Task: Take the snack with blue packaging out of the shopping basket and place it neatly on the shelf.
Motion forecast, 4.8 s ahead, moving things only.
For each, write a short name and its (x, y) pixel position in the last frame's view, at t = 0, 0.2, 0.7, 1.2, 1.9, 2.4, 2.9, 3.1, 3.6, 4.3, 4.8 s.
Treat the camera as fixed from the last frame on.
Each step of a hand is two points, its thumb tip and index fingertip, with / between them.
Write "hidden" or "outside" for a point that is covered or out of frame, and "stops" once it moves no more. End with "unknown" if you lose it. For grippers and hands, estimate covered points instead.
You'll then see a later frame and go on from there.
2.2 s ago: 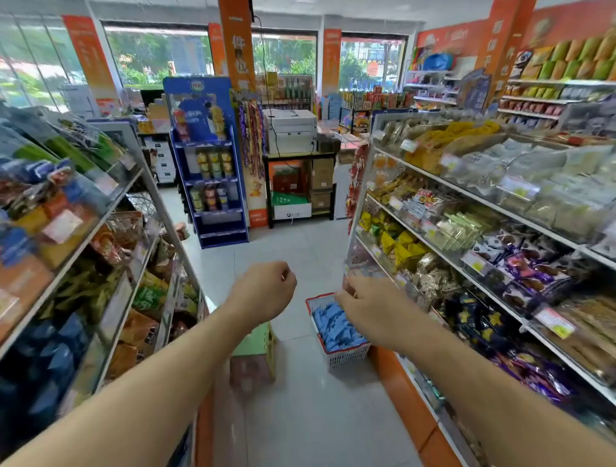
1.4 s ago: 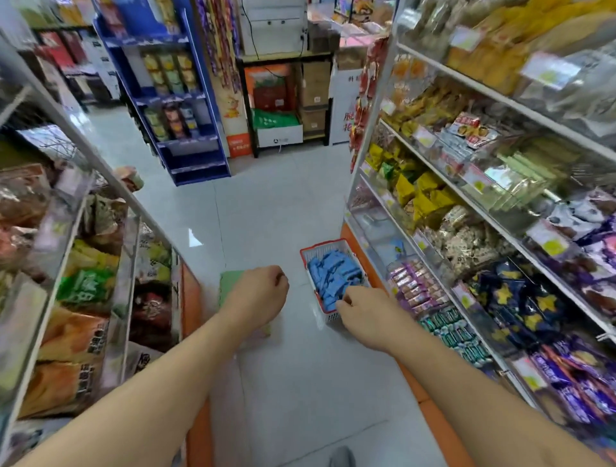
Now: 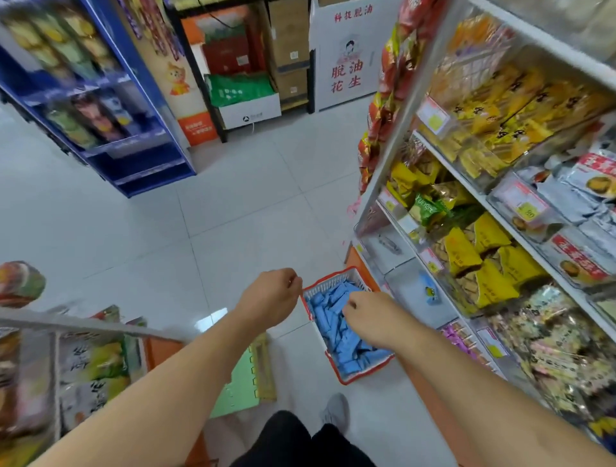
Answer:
blue Minion snack packet: hidden hidden hidden hidden hidden hidden hidden (360, 305) (351, 297) (368, 293) (388, 283)
left hand: (297, 274)/(292, 291) (302, 246)/(302, 256) (352, 232)/(350, 240) (354, 260)/(354, 267) (352, 299)/(359, 298) (328, 300)/(333, 297) (329, 285)/(341, 271) (333, 282)/(343, 266) (346, 282)/(348, 281) (382, 291)/(386, 295) (407, 281)/(409, 277)
right hand: (353, 309)/(360, 320) (357, 281)/(358, 288) (375, 251)/(373, 264) (362, 296)/(357, 302) (351, 309)/(367, 300) (336, 324)/(351, 319) (352, 314)/(365, 314) (356, 309)/(374, 313) (369, 306)/(363, 302) (383, 293)/(383, 296) (396, 291)/(407, 279)

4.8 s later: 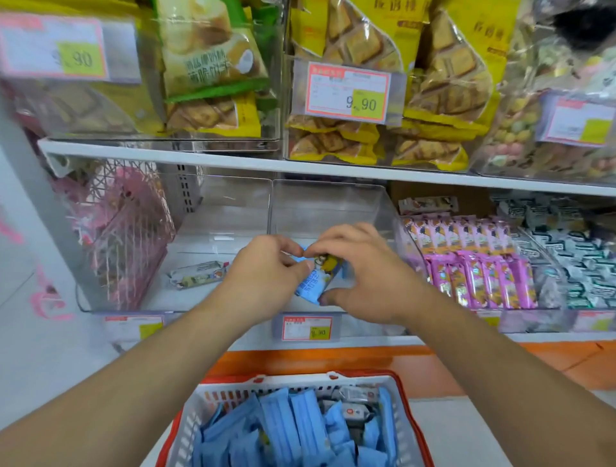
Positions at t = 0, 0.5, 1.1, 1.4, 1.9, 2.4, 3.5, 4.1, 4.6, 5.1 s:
blue Minion snack packet: (320, 262) (320, 262) (310, 260) (310, 260) (298, 240) (304, 237) (304, 237) (304, 237) (302, 243) (298, 240)
blue Minion snack packet: (316, 277) (338, 236) (339, 239) (339, 239) (339, 239) hidden (339, 242) (333, 238) (346, 242) (344, 240)
left hand: (313, 258)/(305, 251) (278, 247)/(274, 210) (275, 246)/(272, 207) (275, 247)/(274, 213) (274, 250)/(272, 208) (274, 250)/(272, 208) (273, 254)/(273, 210) (272, 257)/(277, 218) (324, 275)/(314, 249) (322, 265)/(310, 235)
right hand: (317, 299)/(307, 257) (342, 245)/(349, 227) (316, 278)/(305, 258) (322, 274)/(319, 259) (307, 254)/(300, 240) (342, 255)/(337, 238) (353, 248)/(341, 238) (330, 263)/(311, 234) (344, 270)/(341, 238) (339, 270)/(336, 233)

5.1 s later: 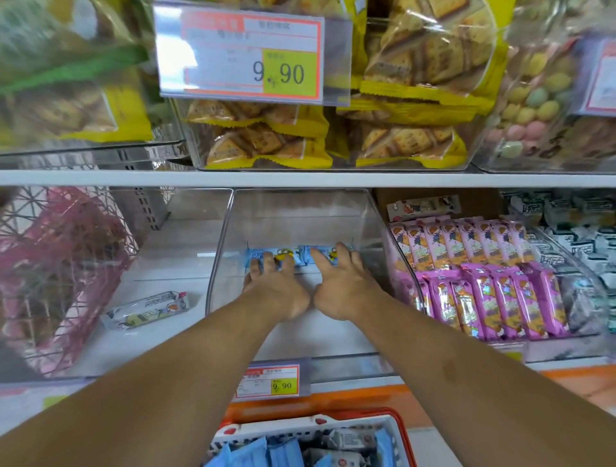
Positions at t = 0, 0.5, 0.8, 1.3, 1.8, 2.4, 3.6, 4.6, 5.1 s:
blue Minion snack packet: hidden hidden hidden outside outside (222, 412) (273, 276) stops
left hand: (299, 287)/(286, 250) (304, 260)/(299, 259) (260, 378)/(264, 385) outside outside (238, 443)/(238, 404) (213, 323)/(213, 272) (180, 349)/(185, 313) outside
right hand: (321, 291)/(316, 246) (319, 277)/(323, 253) (322, 372)/(317, 373) outside outside (238, 424)/(261, 370) (281, 284)/(270, 270) (280, 310)/(258, 306) outside

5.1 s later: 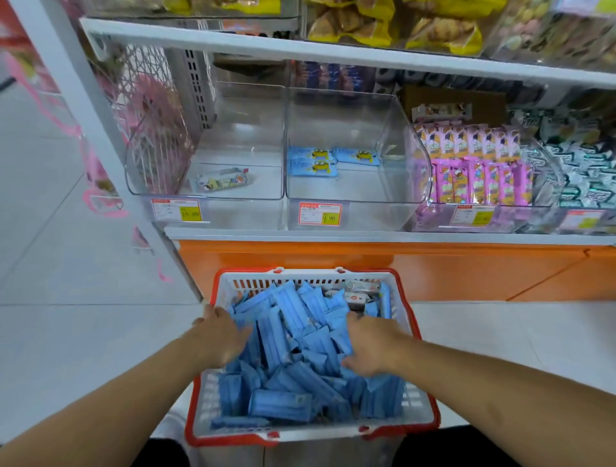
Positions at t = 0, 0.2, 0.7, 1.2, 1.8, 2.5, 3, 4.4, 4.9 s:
blue Minion snack packet: hidden (345, 324) (341, 226) (334, 194) (355, 173) (356, 172) stops
left hand: (247, 326)/(228, 311) (255, 329)/(222, 309) (323, 229)/(323, 232) (343, 169)/(333, 187) (295, 175)/(297, 137) (293, 176)/(296, 140) (292, 174)/(296, 137) (251, 328)/(210, 306) (259, 321)/(242, 332)
right hand: (342, 356)/(353, 316) (341, 353)/(342, 322) (348, 243)/(347, 206) (343, 200)/(345, 175) (363, 166)/(356, 156) (339, 172)/(351, 162) (329, 175)/(327, 156) (368, 334)/(371, 324) (361, 322)/(370, 324)

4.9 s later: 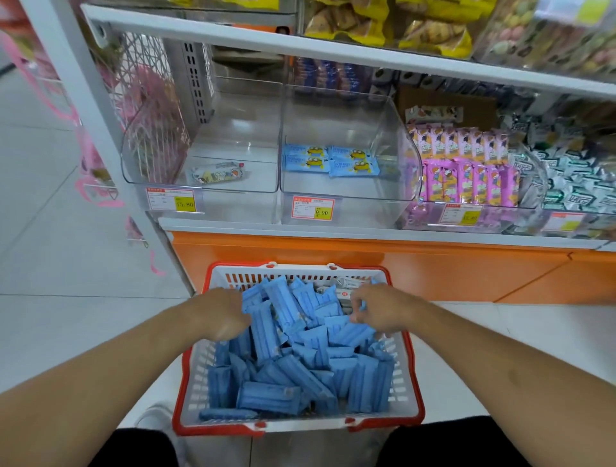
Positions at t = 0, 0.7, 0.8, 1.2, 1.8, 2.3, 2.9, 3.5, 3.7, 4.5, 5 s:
blue Minion snack packet: (364, 308) (331, 218) (336, 214) (342, 182) (349, 184) (350, 182) (350, 182) (348, 181) (350, 181) (358, 180) (358, 180)
left hand: (250, 312)/(232, 322) (317, 210)/(315, 204) (323, 203)/(320, 198) (315, 157)/(310, 153) (283, 178)/(288, 142) (281, 180)/(287, 144) (280, 178)/(287, 143) (281, 178)/(287, 144) (281, 178)/(288, 143) (251, 269)/(241, 276) (242, 313)/(226, 320)
right hand: (350, 317)/(359, 318) (341, 236)/(338, 199) (338, 229)/(343, 201) (342, 192)/(344, 166) (359, 185)/(351, 174) (340, 181)/(346, 178) (338, 181)/(349, 162) (333, 187)/(334, 172) (338, 184)/(336, 171) (337, 318)/(333, 304) (333, 325)/(346, 324)

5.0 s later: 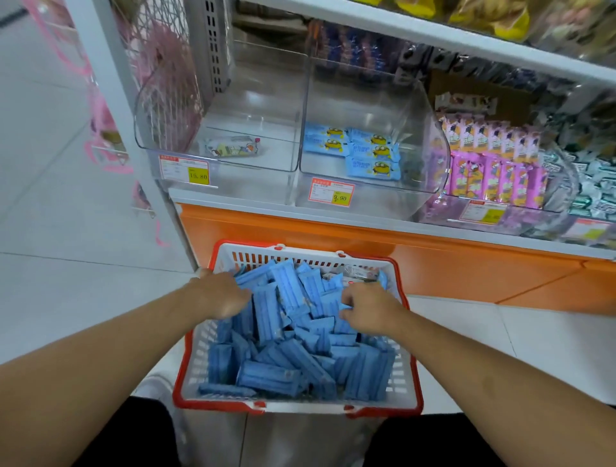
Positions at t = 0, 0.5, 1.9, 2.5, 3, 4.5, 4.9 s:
blue Minion snack packet: hidden (337, 226) (321, 156) (321, 157) stops
blue Minion snack packet: hidden hidden hidden hidden hidden (340, 229) (365, 195)
left hand: (249, 293)/(232, 299) (323, 227)/(323, 228) (298, 152)/(308, 113) (298, 152)/(313, 112) (300, 152)/(309, 111) (322, 219)/(323, 232) (349, 185)/(340, 187)
right hand: (340, 313)/(354, 314) (371, 236)/(367, 215) (326, 166)/(326, 151) (317, 163)/(315, 149) (331, 151)/(330, 142) (383, 233)/(380, 225) (356, 217)/(373, 195)

